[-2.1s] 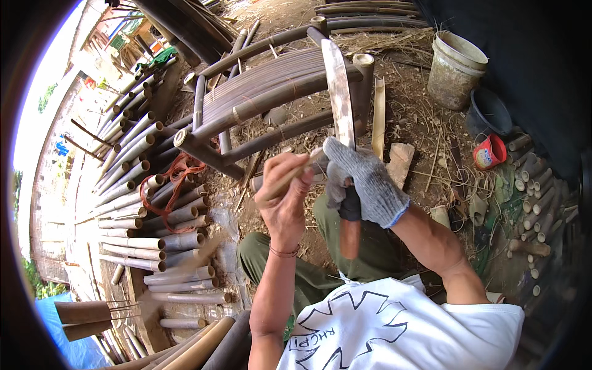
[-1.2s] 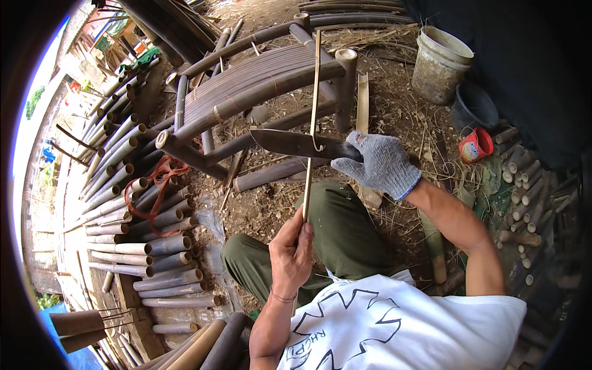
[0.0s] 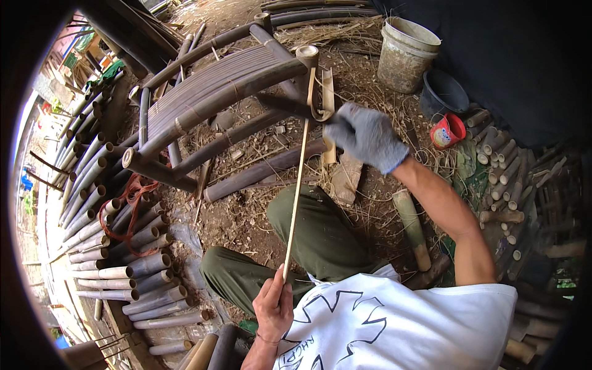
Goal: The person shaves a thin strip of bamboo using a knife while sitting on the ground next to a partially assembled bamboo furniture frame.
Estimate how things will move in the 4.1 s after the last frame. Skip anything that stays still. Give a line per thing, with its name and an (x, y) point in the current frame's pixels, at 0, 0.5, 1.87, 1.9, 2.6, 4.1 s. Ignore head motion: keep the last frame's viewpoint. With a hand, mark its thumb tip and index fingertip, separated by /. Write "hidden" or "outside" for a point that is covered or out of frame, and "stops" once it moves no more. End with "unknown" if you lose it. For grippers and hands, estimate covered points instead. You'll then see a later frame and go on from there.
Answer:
large knife with wooden handle: (303, 110) (273, 206) (286, 147) (289, 142) (354, 43) (281, 213)
thin bamboo slat: (301, 171) (272, 154) (284, 169) (284, 169) (320, 168) (283, 169)
left hand: (286, 286)/(282, 265) (268, 214)/(274, 190) (280, 253)/(275, 230) (280, 256)/(276, 233) (288, 289)/(285, 268) (274, 223)/(285, 202)
right hand: (327, 132)/(347, 127) (296, 221)/(312, 185) (309, 163)/(331, 148) (311, 158)/(333, 145) (363, 68)/(372, 93) (301, 222)/(322, 190)

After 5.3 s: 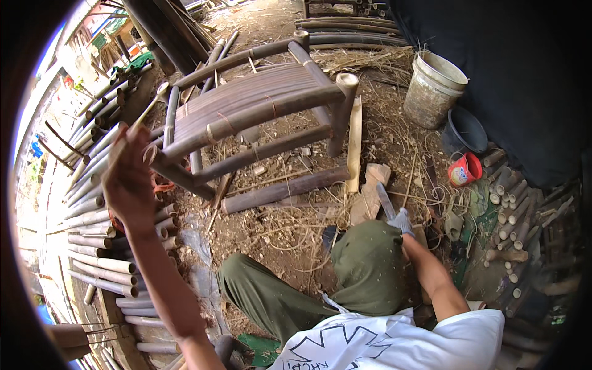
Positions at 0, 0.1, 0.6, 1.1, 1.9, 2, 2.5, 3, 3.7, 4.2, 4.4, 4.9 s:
thin bamboo slat: (146, 113) (148, 110) (234, 72) (231, 87) (239, 76) (238, 77) (235, 76) (226, 72) (234, 88) (240, 85) (243, 86) (247, 77)
left hand: (114, 156)/(125, 126) (117, 91)/(121, 85) (277, 68)/(271, 72) (244, 84)/(234, 93) (222, 83)/(213, 89) (220, 84)/(213, 89) (221, 88)/(207, 78) (213, 84)/(206, 80) (216, 96)/(211, 104) (233, 94)/(229, 87) (233, 91)/(231, 90) (243, 77)/(235, 88)
right hand: (391, 222)/(403, 209) (384, 209)/(397, 189) (309, 66)/(307, 57) (286, 71)/(286, 67) (253, 69)/(265, 79) (251, 72)/(263, 79) (243, 62)/(256, 69) (228, 47)/(240, 47) (261, 72)/(279, 82) (263, 76)/(279, 81) (265, 77)/(282, 81) (261, 70)/(273, 74)

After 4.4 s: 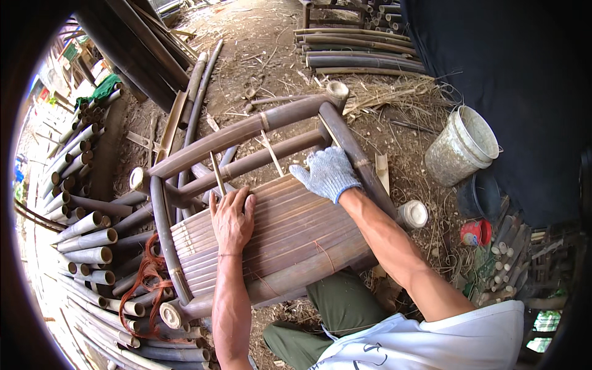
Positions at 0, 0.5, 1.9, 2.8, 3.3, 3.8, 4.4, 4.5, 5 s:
thin bamboo slat: (266, 188) (273, 174) (245, 194) (248, 204) (246, 190) stops
split bamboo piece with pale inside: (383, 176) (383, 176) (383, 176) (383, 176) (383, 176) (383, 176) (426, 248) (428, 252) (327, 303)
left hand: (252, 197)/(246, 186) (264, 169)/(251, 182) (278, 181)/(272, 190) (209, 216)/(200, 232) (253, 209)/(236, 188) (251, 217)/(230, 199) (406, 286)/(396, 269) (433, 284)/(412, 252) (291, 300)/(260, 293)
right hand: (294, 166)/(317, 167) (290, 159)/(305, 157) (297, 171)/(312, 169) (295, 184)/(315, 183) (270, 227)/(278, 187) (384, 255)/(389, 250) (411, 282)/(418, 271) (413, 292)/(422, 280) (383, 321)/(383, 317)

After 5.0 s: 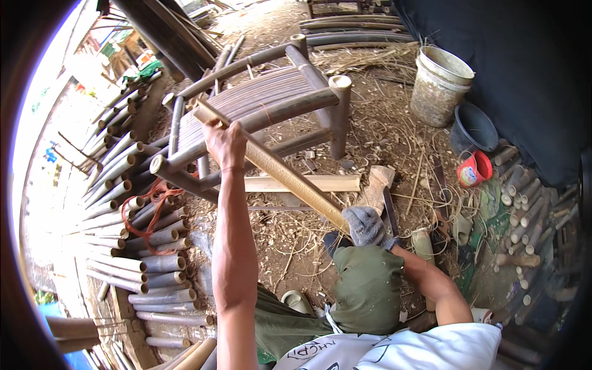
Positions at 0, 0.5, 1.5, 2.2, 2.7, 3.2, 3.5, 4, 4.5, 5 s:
large knife with wooden handle: (391, 215) (392, 215) (205, 307) (199, 309) (187, 322) (239, 255) (254, 244) (276, 255) (220, 288) (212, 321)
split bamboo piece with pale inside: (276, 166) (225, 218) (233, 246) (236, 260) (213, 254) (241, 224) (248, 221) (256, 251) (233, 244) (231, 245)
left hand: (232, 122)/(216, 120) (197, 218)/(195, 215) (228, 274)/(214, 269) (226, 278)/(217, 269) (134, 162)/(147, 150) (207, 223)/(205, 211) (230, 210)/(225, 200) (239, 212)/(238, 203) (206, 262)/(190, 248) (218, 270)/(205, 260)
right hand: (349, 226)/(344, 210) (394, 242)/(407, 230) (269, 315)/(263, 283) (255, 311)/(253, 285) (242, 311)/(244, 290) (256, 256)/(265, 244) (269, 236)/(278, 222) (296, 258)/(307, 247) (265, 301)/(271, 284) (247, 313)/(251, 293)

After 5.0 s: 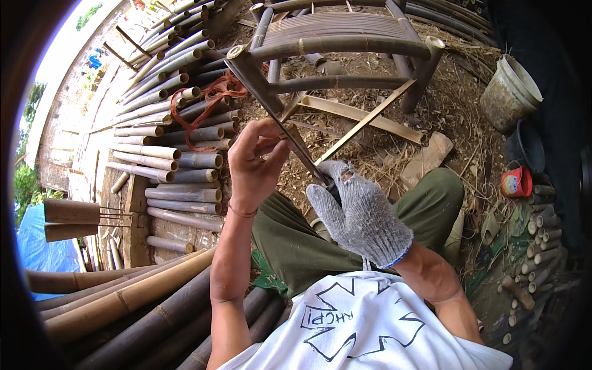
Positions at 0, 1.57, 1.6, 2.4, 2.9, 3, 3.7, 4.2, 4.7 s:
large knife with wooden handle: (303, 157) (368, 136) (371, 133) hidden hidden hidden (325, 197) (325, 189) (354, 179)
split bamboo piece with pale inside: (294, 139) (382, 111) (388, 110) hidden hidden hidden (346, 191) (338, 192) (329, 196)
left hand: (288, 144)/(281, 126) (382, 87)/(385, 81) (391, 89)/(392, 81) (454, 117)/(449, 119) (348, 75)/(349, 78) (313, 81)/(320, 83) (313, 211)/(324, 230) (309, 205)/(330, 211) (292, 206)/(318, 215)
right hand: (313, 190)/(323, 172) (366, 173)/(367, 174) (367, 171)/(367, 171) (367, 164)/(364, 170) (385, 174)/(384, 181) (422, 186)/(414, 197) (356, 232)/(357, 222) (351, 226)/(350, 221) (371, 211)/(371, 207)

